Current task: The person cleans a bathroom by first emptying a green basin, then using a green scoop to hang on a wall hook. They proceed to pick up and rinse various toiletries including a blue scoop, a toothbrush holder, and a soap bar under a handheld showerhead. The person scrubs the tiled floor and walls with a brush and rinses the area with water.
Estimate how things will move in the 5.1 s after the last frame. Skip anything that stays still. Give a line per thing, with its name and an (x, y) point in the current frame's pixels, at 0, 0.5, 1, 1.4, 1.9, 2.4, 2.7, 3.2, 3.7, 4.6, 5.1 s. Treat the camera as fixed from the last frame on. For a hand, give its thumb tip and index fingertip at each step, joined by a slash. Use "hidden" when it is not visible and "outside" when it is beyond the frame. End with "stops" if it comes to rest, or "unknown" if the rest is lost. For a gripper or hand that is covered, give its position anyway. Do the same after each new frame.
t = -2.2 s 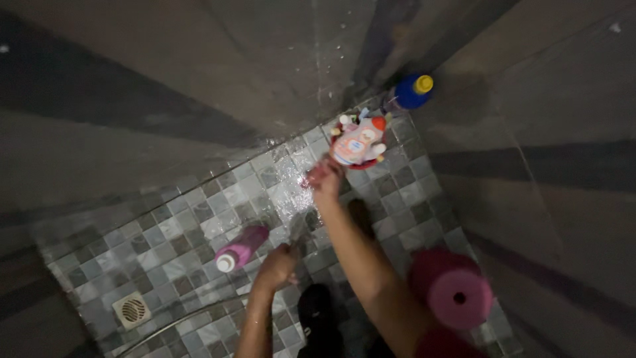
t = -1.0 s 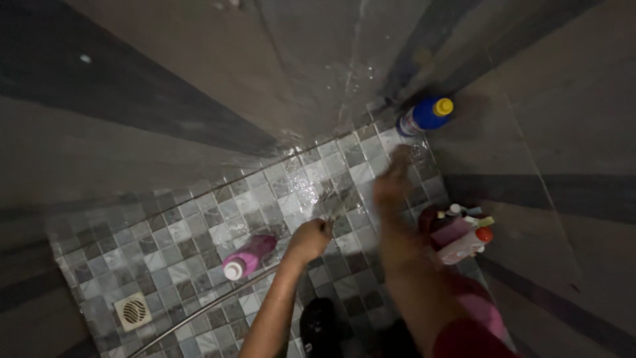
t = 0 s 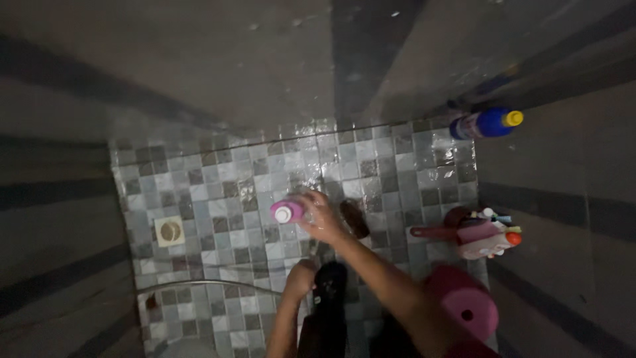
pink cleaner bottle: (291, 210) (307, 182) (319, 168) (317, 171) (346, 152) (344, 152) (344, 152) (344, 152) (338, 152) (343, 148) (345, 143)
white bottle cap: (283, 214) (288, 226) (296, 247) (296, 247) (296, 247) (320, 237) (331, 232) (311, 165) (311, 163) (330, 149) (344, 149)
metal shower hose: (214, 282) (213, 301) (193, 284) (195, 274) (191, 267) (195, 280) (195, 287) (192, 281) (192, 275) (221, 222) (232, 231)
left hand: (317, 277)/(315, 272) (335, 277)/(335, 280) (316, 277)/(317, 280) (296, 258)/(298, 262) (307, 259)/(309, 266) (316, 264)/(316, 273) (317, 263)/(318, 274) (331, 267)/(331, 272) (328, 234)/(329, 233) (352, 161)/(329, 139) (349, 157)/(341, 149)
right hand: (304, 223)/(303, 200) (328, 211)/(328, 196) (328, 158)/(342, 159) (317, 157)/(338, 143) (341, 168)/(361, 148) (330, 272)/(327, 256) (341, 223)/(347, 210) (339, 162)/(349, 143) (334, 163)/(332, 147) (341, 160)/(349, 153) (335, 149)/(343, 142)

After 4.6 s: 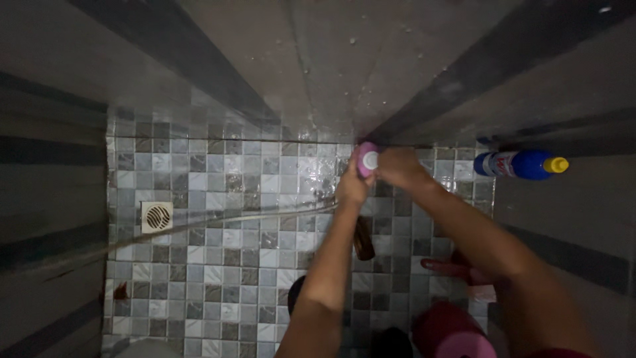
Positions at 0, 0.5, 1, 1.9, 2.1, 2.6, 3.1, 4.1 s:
pink cleaner bottle: (367, 160) (368, 155) (376, 162) (503, 198) stops
white bottle cap: (371, 160) (381, 162) (389, 164) (534, 205) stops
metal shower hose: (224, 217) (232, 228) (235, 230) (241, 258) (217, 284) outside hidden hidden
left hand: (376, 175)/(356, 148) (370, 171)/(363, 161) (384, 181)/(370, 155) (393, 239)/(385, 244) (395, 275)/(391, 288) outside unknown
right hand: (369, 173)/(377, 167) (361, 159)/(371, 154) (374, 164)/(385, 154) (443, 197)/(441, 191) (420, 203)/(412, 195) (419, 313)/(410, 272) outside unknown

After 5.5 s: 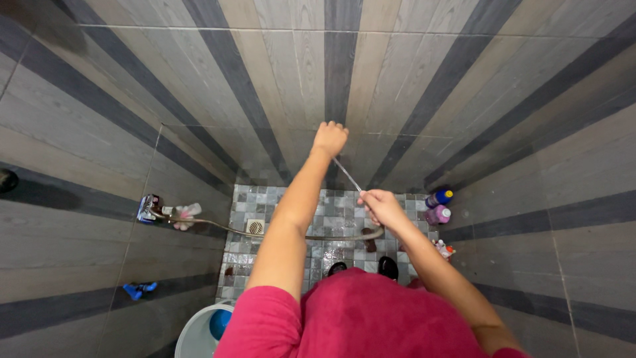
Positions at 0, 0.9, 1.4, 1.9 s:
left hand: (341, 135)/(341, 134) (359, 163)/(354, 168) (352, 185)/(356, 201) (353, 202)/(352, 220)
right hand: (363, 194)/(361, 203) (370, 183)/(364, 191) (355, 180)/(350, 184) (367, 149)/(364, 155)

